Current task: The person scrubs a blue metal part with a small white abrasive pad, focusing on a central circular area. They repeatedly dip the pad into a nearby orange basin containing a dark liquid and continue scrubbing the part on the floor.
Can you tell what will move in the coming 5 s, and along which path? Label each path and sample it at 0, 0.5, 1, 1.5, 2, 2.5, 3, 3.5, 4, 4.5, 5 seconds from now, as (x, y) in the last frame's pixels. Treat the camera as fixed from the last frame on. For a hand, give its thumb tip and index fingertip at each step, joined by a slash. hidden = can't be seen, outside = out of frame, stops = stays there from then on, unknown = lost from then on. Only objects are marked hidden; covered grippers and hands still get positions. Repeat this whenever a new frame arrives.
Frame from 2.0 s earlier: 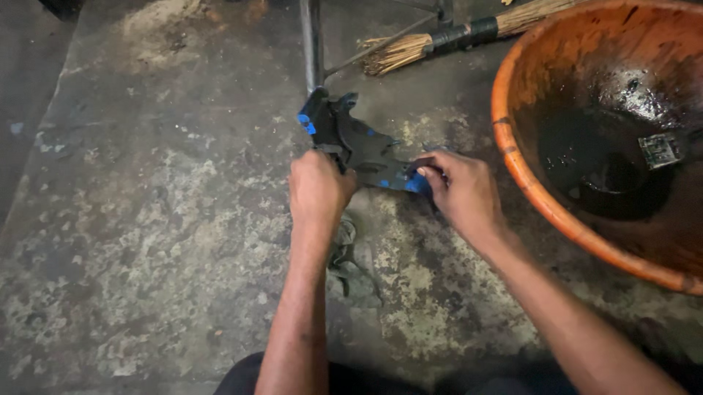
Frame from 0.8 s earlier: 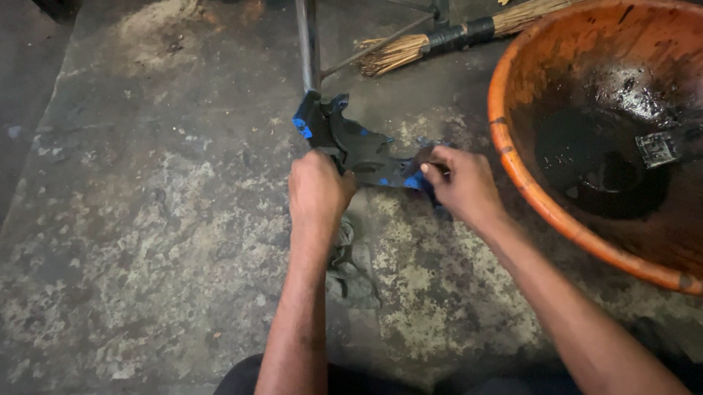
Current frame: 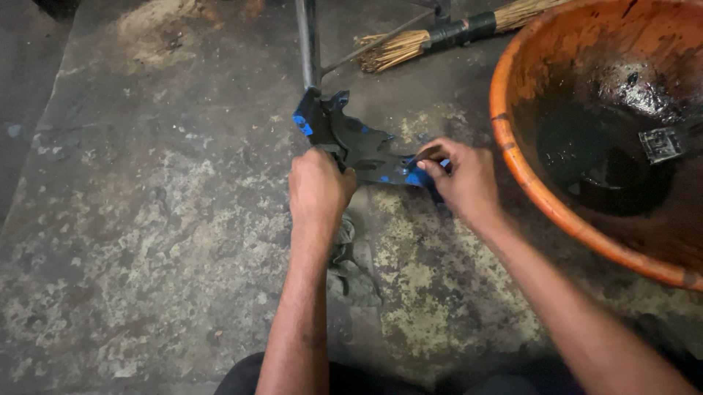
small flat whitish scraper pad: (427, 155) (410, 161) (405, 157) (414, 158) (412, 157) (403, 160) (397, 164) (398, 167) (402, 168) (405, 168) (418, 176)
right hand: (421, 166)/(419, 157) (413, 172)/(418, 159) (407, 174)/(416, 166) (413, 173)/(421, 165) (413, 173)/(421, 165) (403, 175)/(413, 171) (394, 179)/(401, 170) (400, 185)/(400, 178) (402, 183)/(407, 176) (406, 182)/(406, 173) (411, 189)/(404, 179)

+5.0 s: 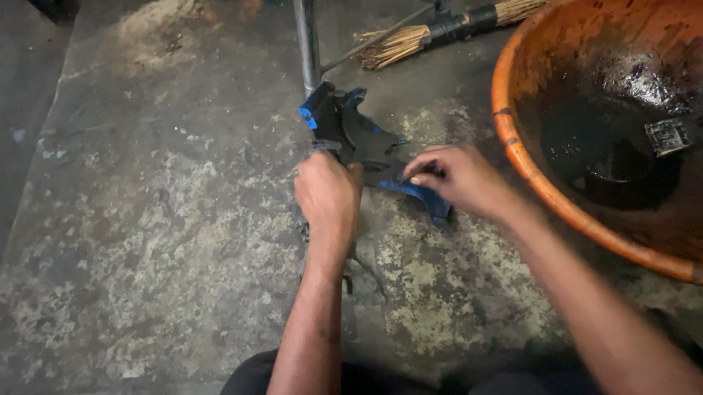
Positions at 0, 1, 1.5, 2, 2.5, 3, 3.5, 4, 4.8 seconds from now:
right hand: (413, 184)/(406, 174) (422, 193)/(408, 183) (425, 193)/(410, 184) (427, 188)/(413, 178) (413, 188)/(403, 177) (415, 190)/(408, 181) (429, 199)/(412, 192) (424, 198)/(408, 190) (414, 192)/(406, 177)

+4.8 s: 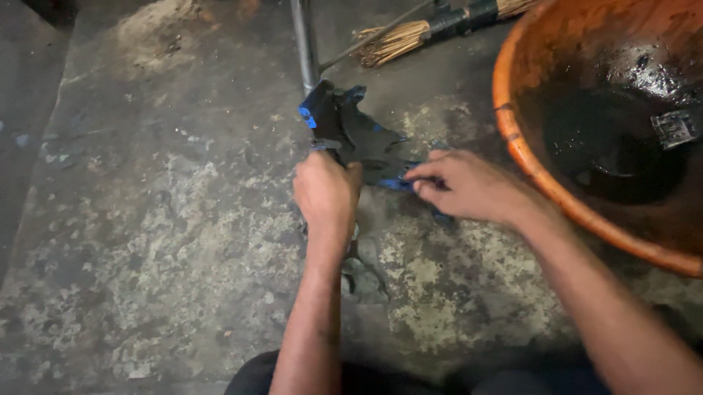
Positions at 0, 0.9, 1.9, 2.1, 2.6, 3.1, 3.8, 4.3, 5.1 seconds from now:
small flat whitish scraper pad: (422, 181) (411, 182) (407, 181) (427, 181) (428, 182) (408, 187) (430, 187) (448, 203) (423, 172)
left hand: (353, 165)/(332, 167) (352, 165)/(331, 166) (352, 165)/(331, 168) (353, 164)/(329, 168) (352, 167)/(329, 170) (352, 167)/(328, 169) (350, 166)/(327, 167) (348, 168)/(329, 168) (362, 216)/(337, 218)
right hand: (414, 190)/(406, 174) (411, 194)/(403, 183) (407, 189)/(395, 179) (432, 194)/(414, 183) (431, 193)/(414, 184) (407, 197)/(396, 184) (434, 200)/(416, 188) (458, 211)/(441, 206) (441, 173)/(431, 170)

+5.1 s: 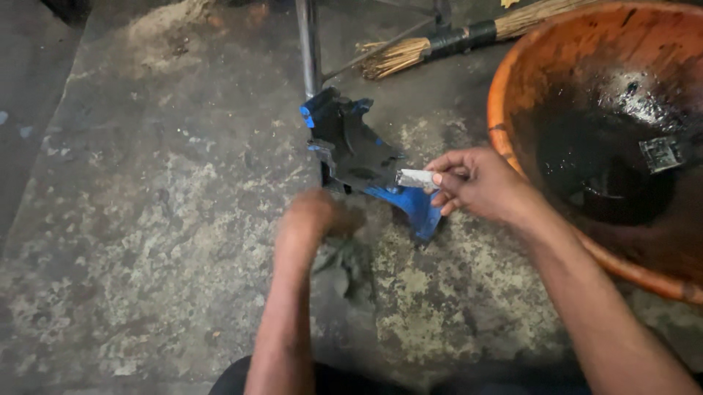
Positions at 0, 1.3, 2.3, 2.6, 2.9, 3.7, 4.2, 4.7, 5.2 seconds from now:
greasy blue metal part: (366, 161) (369, 144) (369, 155) (365, 154) (360, 143) (354, 145) (364, 149) (362, 156) (365, 159)
small flat whitish scraper pad: (417, 178) (389, 183) (435, 163) (437, 163) (436, 168) (409, 186) (400, 189) (392, 206) (385, 206)
gray-green rag: (344, 263) (371, 193) (331, 250) stops
left hand: (356, 217)/(332, 218) (341, 120)/(346, 165) (384, 182)/(373, 209) (390, 192)/(384, 199) (371, 188)/(348, 196) (368, 212)/(345, 199) (354, 218)/(335, 198) (353, 219)/(340, 220) (352, 226)/(338, 214)
right hand: (434, 180)/(425, 176) (389, 191)/(404, 202) (446, 171)/(442, 160) (446, 170)/(441, 158) (446, 173)/(447, 162) (436, 206)/(419, 180) (416, 187)/(412, 173) (400, 220)/(401, 212) (398, 225)/(396, 218)

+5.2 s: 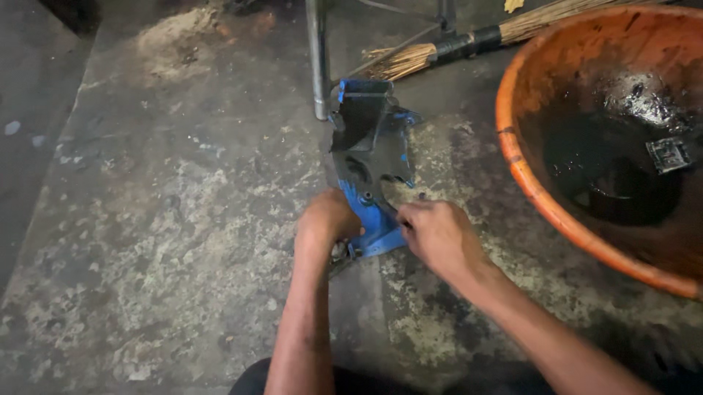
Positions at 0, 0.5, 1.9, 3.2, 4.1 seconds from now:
greasy blue metal part: (369, 165) (368, 167) (374, 164) (372, 163) (387, 170)
small flat whitish scraper pad: (391, 211) (392, 197) (408, 192) hidden (423, 199)
left hand: (357, 231)/(343, 219) (357, 234)/(342, 218) (395, 226)/(377, 230) (392, 230)/(379, 233) (389, 232)/(371, 236)
right hand: (404, 229)/(402, 222) (400, 212)/(400, 204) (409, 209)/(416, 204) (392, 195)/(404, 199) (430, 203)/(434, 194)

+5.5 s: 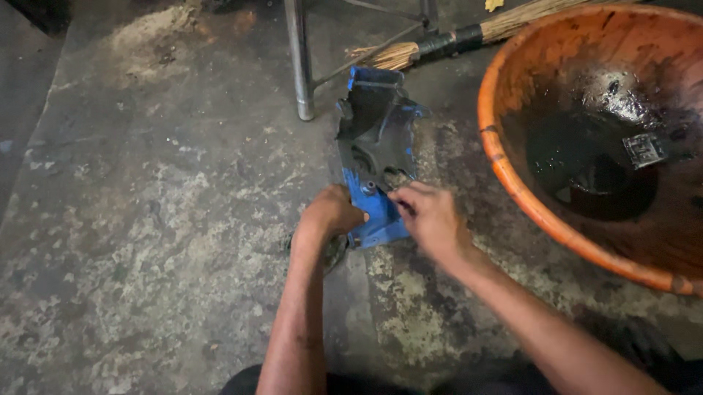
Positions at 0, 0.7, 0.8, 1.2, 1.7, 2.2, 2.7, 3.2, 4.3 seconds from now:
greasy blue metal part: (377, 157) (376, 156) (377, 156) (378, 159) (379, 156) (378, 157) (375, 156) (381, 161) (391, 170)
small flat whitish scraper pad: (389, 196) (398, 199) (392, 195) (391, 190) (392, 200) (394, 196) (404, 187) (416, 176) (411, 190)
left hand: (362, 218)/(349, 205) (364, 218)/(349, 205) (364, 220)/(348, 206) (365, 219)/(351, 206) (365, 218)/(350, 209) (365, 218)/(349, 202) (364, 217)/(353, 197) (347, 213)/(345, 190) (352, 225)/(354, 194)
right hand: (399, 207)/(391, 195) (415, 213)/(404, 200) (419, 206)/(405, 197) (416, 209)/(402, 198) (412, 221)/(399, 213) (414, 206)/(401, 195) (419, 190)/(410, 178) (414, 178)/(412, 174) (404, 187)/(408, 186)

